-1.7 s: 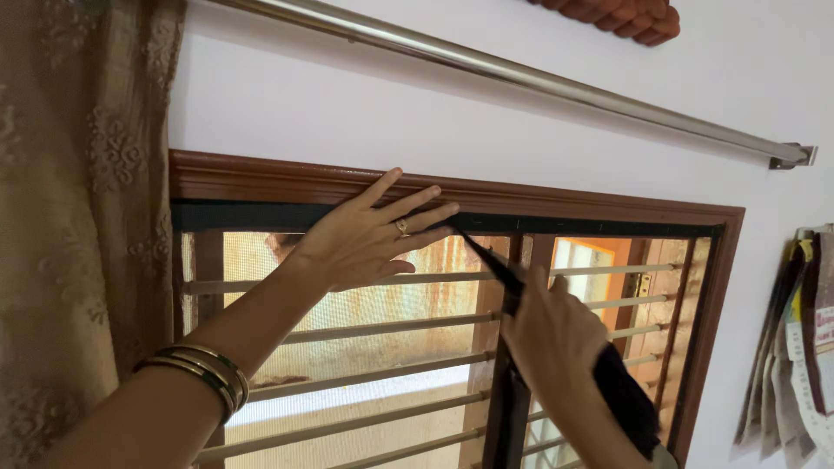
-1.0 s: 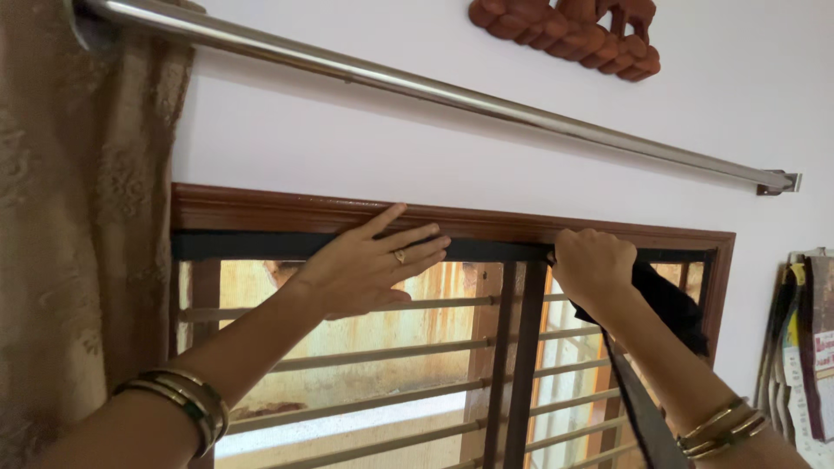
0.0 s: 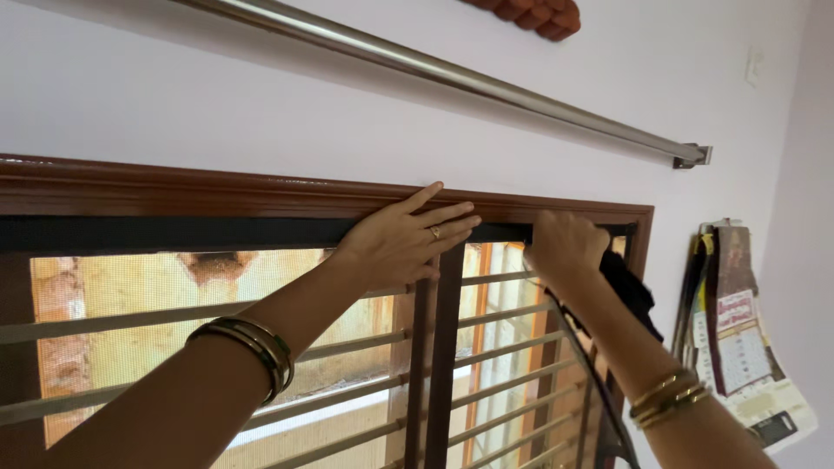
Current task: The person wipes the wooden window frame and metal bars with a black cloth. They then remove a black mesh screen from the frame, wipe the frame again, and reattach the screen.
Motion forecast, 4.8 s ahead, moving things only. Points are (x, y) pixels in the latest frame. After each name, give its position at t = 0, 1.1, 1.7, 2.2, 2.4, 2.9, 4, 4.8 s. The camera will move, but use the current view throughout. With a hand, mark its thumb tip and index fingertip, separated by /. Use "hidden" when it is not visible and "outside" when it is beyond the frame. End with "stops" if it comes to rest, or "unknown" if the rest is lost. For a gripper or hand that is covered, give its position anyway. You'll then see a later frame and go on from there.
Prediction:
black cloth: (625, 289) (682, 273) (689, 260) (668, 276) (670, 263) (669, 273) (646, 302) (651, 437)
black mesh screen: (352, 352) (410, 327) (422, 310) stops
left hand: (439, 280)/(470, 235) (509, 277)/(531, 229) (530, 266)/(550, 223) (533, 270)/(553, 227) (540, 264)/(571, 229) (565, 252)/(595, 220) (615, 268)/(612, 211) (619, 367)/(607, 312)
right hand: (539, 250)/(550, 253) (597, 246)/(621, 227) (591, 245)/(615, 222) (606, 235)/(643, 233) (601, 226)/(647, 216) (625, 227)/(635, 226) (601, 263)/(627, 266) (594, 391)/(612, 386)

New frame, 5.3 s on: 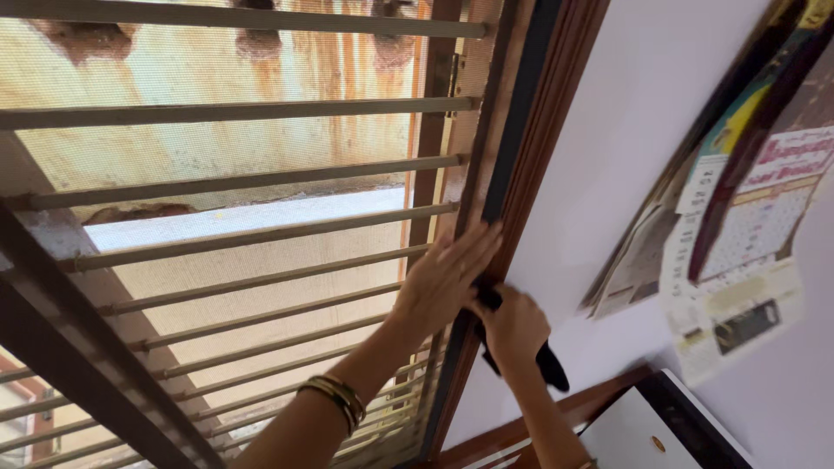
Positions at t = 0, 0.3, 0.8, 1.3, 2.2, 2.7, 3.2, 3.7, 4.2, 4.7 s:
black cloth: (528, 352) (517, 368) outside outside (429, 461) outside (418, 458) outside outside outside
black mesh screen: (248, 221) (248, 221) (248, 221) (248, 221) (248, 221) (248, 221) (223, 384) outside (229, 458) (227, 377)
left hand: (475, 290)/(497, 236) (454, 315)/(488, 269) (416, 438)/(414, 406) outside outside outside outside outside outside outside
right hand: (460, 297)/(495, 288) (453, 314)/(482, 314) (455, 448)/(466, 448) outside (421, 419)/(430, 421) (419, 439)/(429, 435) (419, 427)/(431, 421) outside outside unknown

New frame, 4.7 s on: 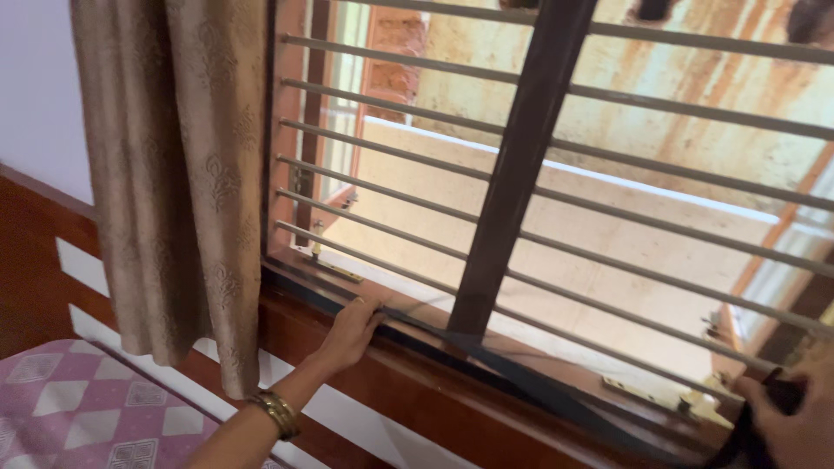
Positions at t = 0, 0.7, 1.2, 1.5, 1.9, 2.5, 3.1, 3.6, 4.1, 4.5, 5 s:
black cloth: (683, 361) (513, 286) (601, 115) outside (535, 49) outside (655, 9) (655, 20) outside outside outside
black mesh screen: (521, 208) (499, 124) (523, 3) outside outside outside outside outside outside outside outside
left hand: (383, 312)/(380, 312) (339, 244)/(338, 207) outside outside outside outside outside (366, 57)/outside outside outside outside

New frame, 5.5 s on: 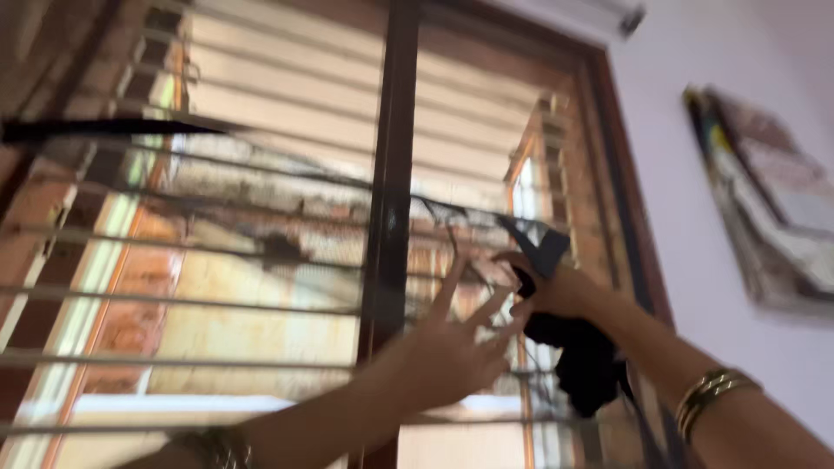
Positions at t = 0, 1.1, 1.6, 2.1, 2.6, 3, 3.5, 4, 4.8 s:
black cloth: (582, 358) hidden outside (597, 347) (589, 339) (588, 323) (653, 293) (597, 390) (704, 347)
black mesh screen: (352, 234) (423, 252) (453, 203) (402, 189) (386, 182) (402, 204) (395, 207) (397, 235) (448, 171)
left hand: (475, 356)/(469, 345) (438, 230)/(432, 229) (405, 169)/(404, 156) (411, 159)/(418, 112) (459, 218)/(456, 154) (439, 181)/(414, 105) (455, 218)/(463, 188) (488, 368)/(539, 288) (478, 167)/(477, 161)
right hand: (501, 302)/(482, 255) (663, 468)/(683, 407) (750, 214)/(761, 195) (513, 263)/(527, 223) (498, 264)/(527, 261) (517, 261)/(571, 189) (552, 233)/(584, 105) (535, 361)/(559, 273) (642, 233)/(650, 243)

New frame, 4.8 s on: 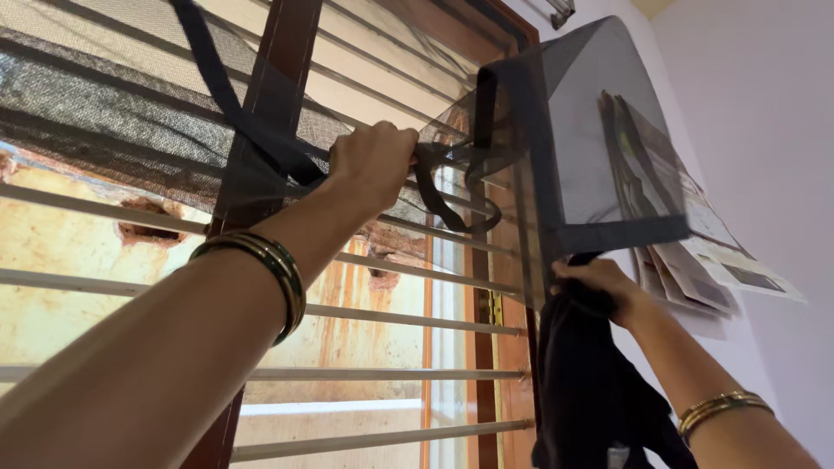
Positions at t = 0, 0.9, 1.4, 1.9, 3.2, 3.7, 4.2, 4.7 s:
black cloth: (593, 384) (542, 384) (469, 374) (451, 443) outside (250, 381) outside outside
black mesh screen: (365, 163) (333, 156) (332, 177) (326, 191) (287, 185) (109, 33) stops
left hand: (398, 165)/(398, 158) (383, 193)/(393, 181) (396, 230)/(444, 201) (377, 261)/(375, 245) (367, 283)/(360, 294) (257, 357)/(272, 322) outside outside
right hand: (556, 262)/(561, 272) (470, 283)/(489, 249) (414, 250)/(425, 261) (441, 347)/(467, 331) (389, 346)/(417, 327) (260, 265)/(283, 247) outside outside

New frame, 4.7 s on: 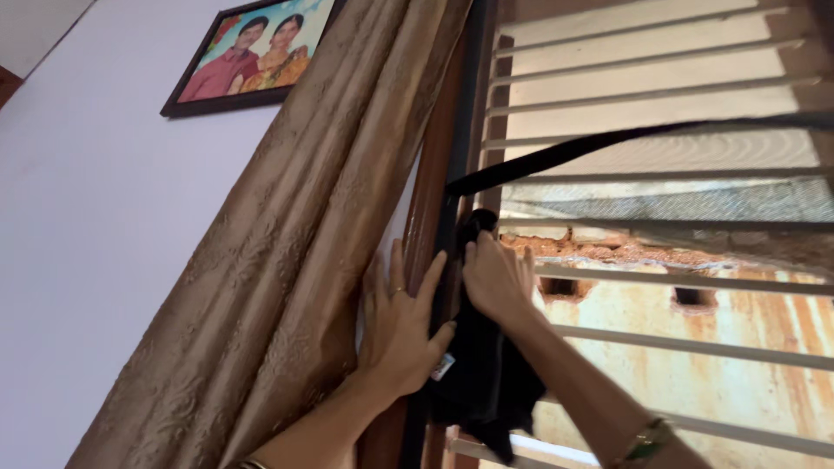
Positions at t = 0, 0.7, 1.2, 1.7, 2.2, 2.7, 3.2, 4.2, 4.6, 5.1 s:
black cloth: (482, 365) (496, 359) (473, 396) (484, 383) (465, 410) (447, 399) (445, 453) outside outside outside
left hand: (453, 327)/(441, 248) (449, 308)/(444, 246) (440, 320)/(437, 246) (435, 335)/(437, 267) (435, 340)/(438, 277) (426, 339)/(427, 287) (411, 360)/(421, 315) (410, 382)/(416, 329) (401, 417)/(401, 354) (398, 425)/(403, 360)
right hand: (476, 241)/(487, 249) (473, 231)/(487, 231) (460, 301)/(470, 259) (457, 306)/(475, 286) (464, 336)/(471, 303) (457, 320)/(463, 274) (438, 369)/(457, 339) (441, 377)/(456, 320) outside/(426, 397) (438, 434)/(451, 392)

